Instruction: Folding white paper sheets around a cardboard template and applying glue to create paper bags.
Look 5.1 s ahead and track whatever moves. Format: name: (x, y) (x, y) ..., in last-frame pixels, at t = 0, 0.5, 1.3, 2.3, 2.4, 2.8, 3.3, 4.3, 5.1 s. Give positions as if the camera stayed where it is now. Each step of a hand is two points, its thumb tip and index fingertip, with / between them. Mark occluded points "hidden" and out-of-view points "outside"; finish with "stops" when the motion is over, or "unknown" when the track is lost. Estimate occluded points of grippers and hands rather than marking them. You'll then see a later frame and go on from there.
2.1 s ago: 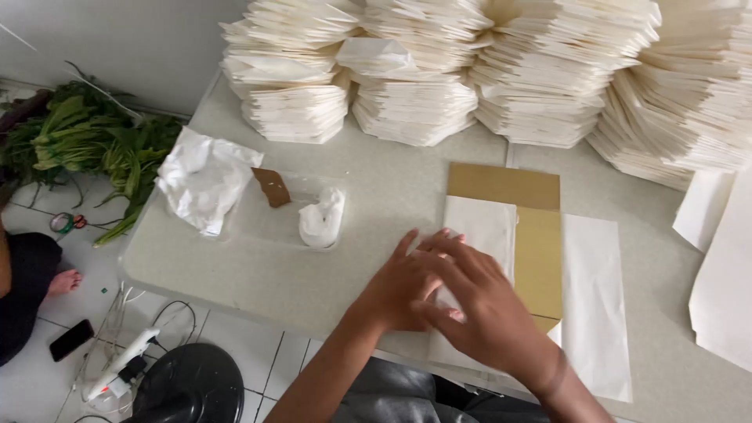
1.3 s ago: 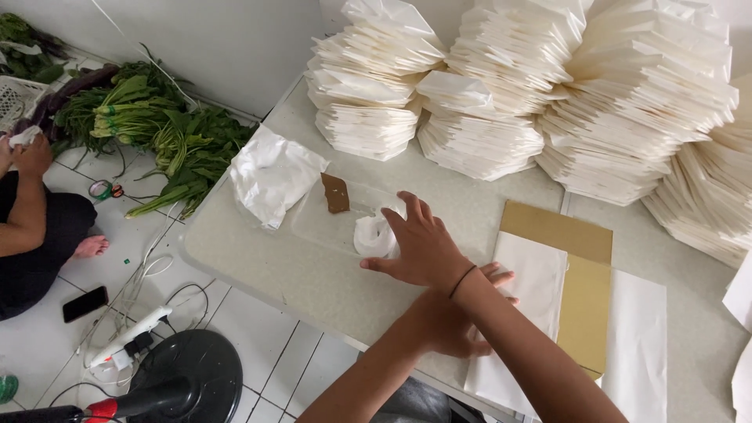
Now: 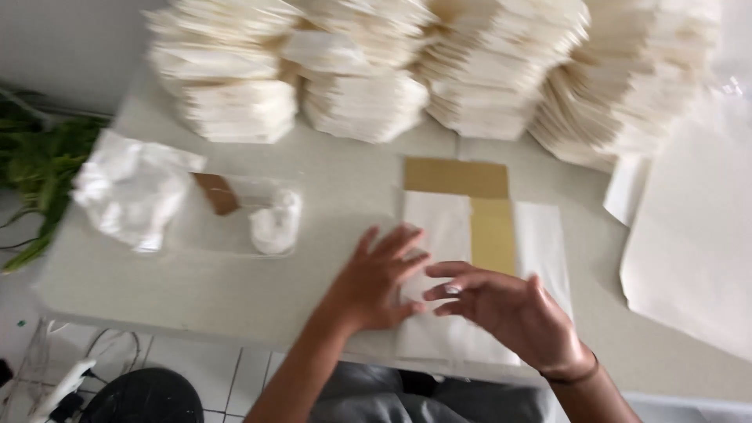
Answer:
white paper sheet (bag): (456, 261) (466, 270) (465, 269) (466, 270) (466, 270) (466, 271) (469, 271) (463, 275) (461, 281)
left hand: (423, 306)/(427, 259) (427, 301)/(429, 251) (425, 302)/(428, 251) (428, 302)/(430, 250) (426, 301)/(430, 250) (426, 301)/(431, 252) (429, 302)/(432, 250) (425, 302)/(432, 253) (428, 307)/(432, 243)
right hand: (535, 277)/(446, 288) (495, 355)/(476, 315) (477, 347)/(464, 308) (483, 367)/(474, 312) (475, 359)/(468, 311) (544, 334)/(575, 310) (546, 316)/(579, 290) (520, 317)/(587, 287) (502, 259)/(527, 224)

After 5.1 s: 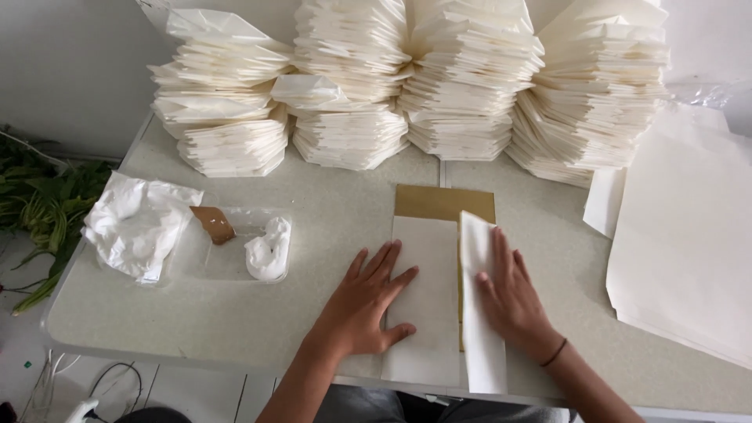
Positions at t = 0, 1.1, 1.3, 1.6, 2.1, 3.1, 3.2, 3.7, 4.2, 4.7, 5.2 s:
white paper sheet (bag): (444, 303) (440, 298) (440, 281) (441, 284) (438, 279) (440, 279) (440, 278) (445, 271) (448, 275) stops
left hand: (415, 330)/(416, 268) (431, 259)/(434, 229) (438, 243)/(439, 211) (438, 240)/(443, 218) (433, 228)/(442, 216) (429, 231)/(438, 216) (430, 232)/(436, 224) (459, 312)/(467, 289) (439, 337)/(460, 306) (454, 333)/(455, 310) (432, 335)/(453, 319)
right hand: (482, 281)/(500, 246) (454, 245)/(454, 208) (449, 234)/(468, 189) (448, 235)/(464, 191) (448, 262)/(452, 214) (454, 376)/(469, 314) (453, 365)/(469, 308) (478, 343)/(473, 329) (492, 343)/(487, 336) (480, 341)/(477, 296) (505, 342)/(471, 280)

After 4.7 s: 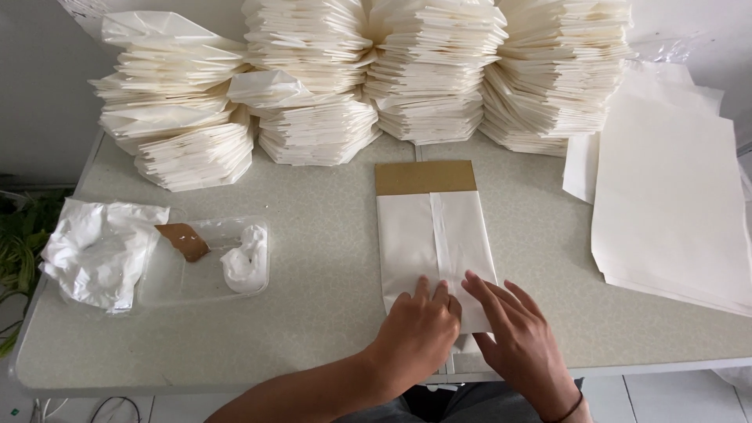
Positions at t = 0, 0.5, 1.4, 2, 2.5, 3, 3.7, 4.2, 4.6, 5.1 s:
white paper sheet (bag): (436, 264) (433, 265) (441, 262) (439, 266) (435, 266) (434, 264) (433, 259) (434, 260) (435, 258) (435, 247)
left hand: (450, 320)/(449, 297) (428, 326)/(447, 307) (437, 298)/(445, 277) (444, 254)/(449, 259) (439, 249)/(444, 242) (441, 245)/(444, 245) (405, 296)/(413, 253) (416, 298)/(416, 254) (423, 270)/(423, 228) (423, 237)/(421, 235)
right hand: (477, 324)/(468, 280) (502, 322)/(460, 264) (433, 342)/(454, 296) (441, 319)/(445, 273) (424, 313)/(433, 264) (418, 317)/(433, 267) (418, 319)/(434, 270) (424, 338)/(437, 284) (459, 297)/(456, 244) (451, 249)/(457, 202)

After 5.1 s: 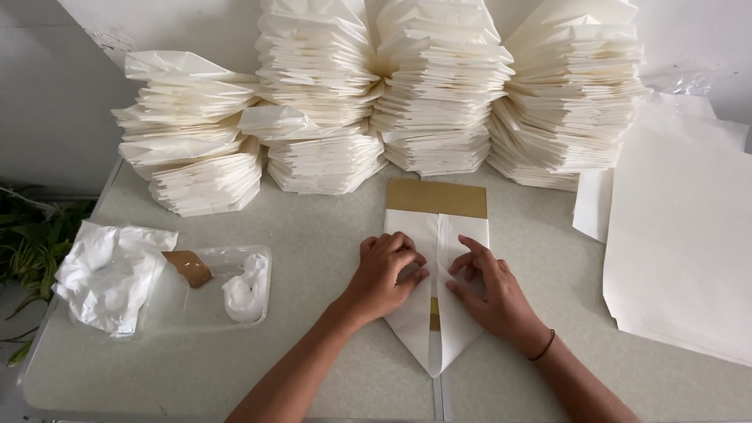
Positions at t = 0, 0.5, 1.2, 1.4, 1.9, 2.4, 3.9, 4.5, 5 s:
gold cardboard template: (436, 255) (436, 255) (436, 255) (436, 255) (436, 255) (447, 258) (456, 285) stops
left hand: (424, 272)/(422, 269) (435, 271)/(434, 271) (440, 268)/(439, 268) (440, 268)/(438, 269) (439, 267)/(432, 265) (427, 285)/(433, 278) (429, 290)/(438, 266) stops
right hand: (452, 285)/(460, 237) (448, 278)/(457, 237) (451, 273)/(457, 235) (454, 270)/(458, 234) (451, 271)/(454, 243) (458, 276)/(451, 254) (506, 364)/(494, 321) outside/(448, 397) (453, 299)/(444, 251)

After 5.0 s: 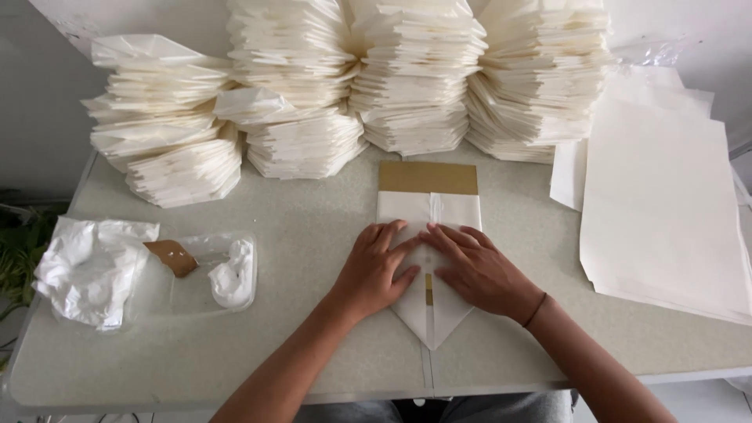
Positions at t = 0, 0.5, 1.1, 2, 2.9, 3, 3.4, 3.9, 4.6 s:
white paper sheet (bag): (430, 263) (429, 261) (428, 261) (428, 267) (428, 277) (427, 278) (428, 276) (426, 283) (425, 286)
gold cardboard template: (429, 234) (429, 234) (429, 234) (429, 234) (429, 234) (429, 234) (429, 234) (425, 254) (423, 258)
left hand: (415, 266)/(422, 239) (403, 292)/(410, 258) (402, 362)/(410, 316) (421, 355)/(426, 331) (406, 290)/(405, 272) (405, 282)/(406, 269) (409, 282)/(413, 275) (415, 301)/(418, 305) (430, 317)/(421, 320)
right hand: (436, 270)/(426, 224) (440, 269)/(427, 225) (440, 269)/(428, 229) (436, 277)/(429, 232) (447, 284)/(440, 236) (446, 281)/(439, 236) (447, 285)/(436, 246) (449, 296)/(427, 260) (448, 298)/(425, 258)

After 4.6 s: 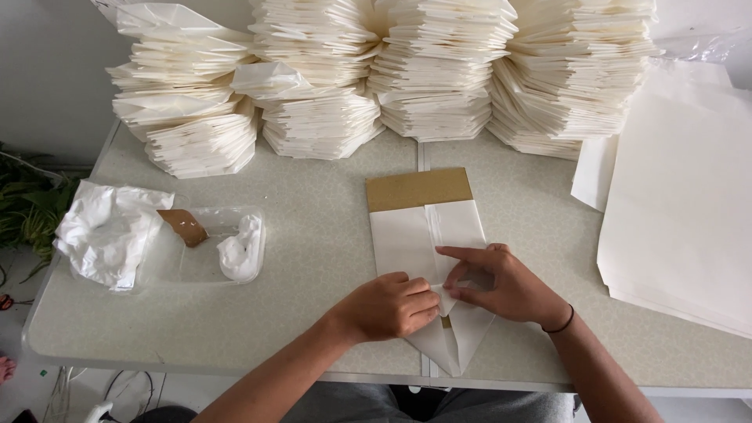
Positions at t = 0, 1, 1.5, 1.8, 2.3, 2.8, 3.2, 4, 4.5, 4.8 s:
white paper sheet (bag): (432, 278) (434, 280) (434, 281) (433, 280) (437, 283) (441, 284) (437, 292) (434, 309) (436, 304) (437, 303)
gold cardboard template: (428, 248) (430, 249) (420, 253) (416, 251) (421, 254) (432, 253) (425, 260) (416, 285) stops
left hand: (435, 310)/(426, 312) (422, 313)/(425, 289) (421, 320)/(427, 298) (420, 320)/(431, 301) (408, 319)/(429, 307) (408, 312)/(419, 304) (421, 394)/(426, 320) (416, 374)/(424, 367) (418, 354)/(417, 362) (425, 353)/(418, 354)
right hand: (455, 293)/(435, 250) (451, 294)/(435, 254) (458, 313)/(434, 277) (449, 342)/(438, 284) (454, 352)/(452, 294) (451, 372)/(443, 316) (437, 400)/(439, 320) (457, 381)/(438, 354) (447, 370)/(455, 330) (446, 363)/(454, 329)

